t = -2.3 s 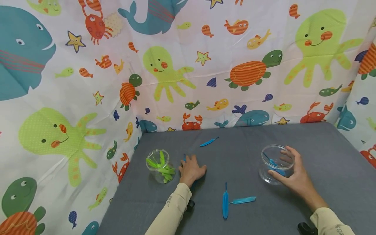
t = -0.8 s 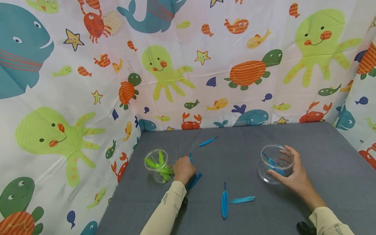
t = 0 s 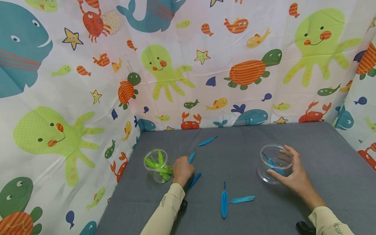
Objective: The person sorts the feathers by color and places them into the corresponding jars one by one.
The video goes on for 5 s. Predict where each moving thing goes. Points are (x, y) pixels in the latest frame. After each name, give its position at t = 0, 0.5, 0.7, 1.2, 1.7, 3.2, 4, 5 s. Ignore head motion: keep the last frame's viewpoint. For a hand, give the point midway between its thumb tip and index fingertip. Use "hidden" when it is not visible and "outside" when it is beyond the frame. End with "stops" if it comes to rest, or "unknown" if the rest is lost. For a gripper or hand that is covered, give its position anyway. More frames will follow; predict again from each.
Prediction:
blue feather: (191, 159) (198, 148) (201, 146) (218, 141) (241, 141) hidden hidden hidden
left hand: (189, 164) (200, 155) (205, 152) (222, 147) (245, 147) (258, 142) (228, 142) (218, 144)

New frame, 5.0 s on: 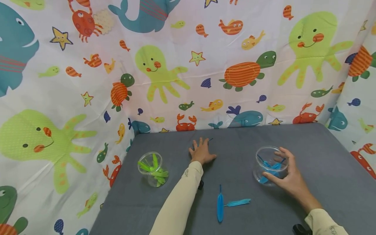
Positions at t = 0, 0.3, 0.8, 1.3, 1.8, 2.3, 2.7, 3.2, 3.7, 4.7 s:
slim blue feather: (206, 142) (206, 142) (212, 151) (213, 155) (211, 154) (210, 153) (210, 152) (210, 150) (220, 146) (251, 140)
left hand: (213, 146) (213, 147) (214, 150) (213, 149) (211, 152) (211, 154) (210, 154) (213, 150) (224, 146) (254, 140)

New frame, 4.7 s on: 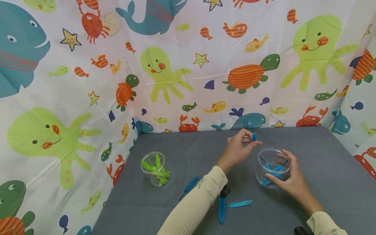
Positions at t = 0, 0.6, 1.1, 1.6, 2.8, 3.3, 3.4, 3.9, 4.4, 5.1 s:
slim blue feather: (254, 137) (264, 144) (266, 147) hidden hidden hidden hidden hidden hidden hidden
left hand: (257, 141) (266, 149) (268, 151) (268, 148) (235, 146) (225, 149) (224, 150) (213, 154) (210, 164) (222, 190)

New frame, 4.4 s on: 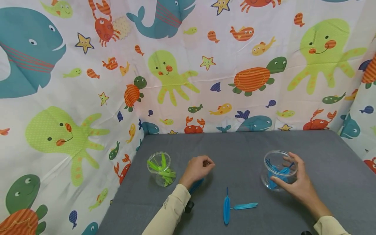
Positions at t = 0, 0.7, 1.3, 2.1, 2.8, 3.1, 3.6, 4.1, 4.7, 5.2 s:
broad blue feather: (227, 208) (227, 208) (227, 209) (230, 204) (235, 188) (235, 181) (240, 172) (245, 157) (253, 150) (261, 148)
left hand: (215, 165) (227, 191) (229, 203) (230, 203) (234, 189) (236, 182) (240, 174) (245, 159) (253, 152) (260, 151)

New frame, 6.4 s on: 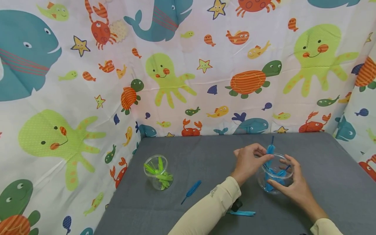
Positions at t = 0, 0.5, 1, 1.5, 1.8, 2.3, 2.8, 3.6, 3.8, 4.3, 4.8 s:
dark blue feather: (192, 190) (192, 190) (192, 190) (192, 190) (192, 190) (192, 190) (192, 190) (193, 188) (190, 188) (191, 190) (199, 187)
left hand: (270, 154) (268, 157) (255, 159) (239, 160) (227, 158) (214, 159) (202, 174) (196, 185) (193, 187) (195, 189) (202, 188)

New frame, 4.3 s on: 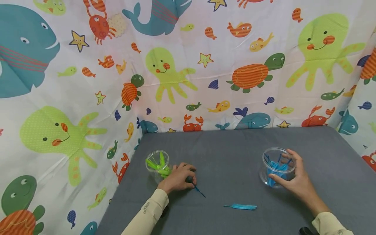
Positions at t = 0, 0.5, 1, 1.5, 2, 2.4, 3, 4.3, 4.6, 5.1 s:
dark blue feather: (193, 185) (201, 182) (209, 180) (216, 173) (232, 158) (246, 151) (266, 142) hidden hidden hidden
left hand: (196, 185) (204, 184) (211, 181) (218, 174) (233, 160) (246, 153) (266, 146) (257, 146) (247, 149) (246, 172)

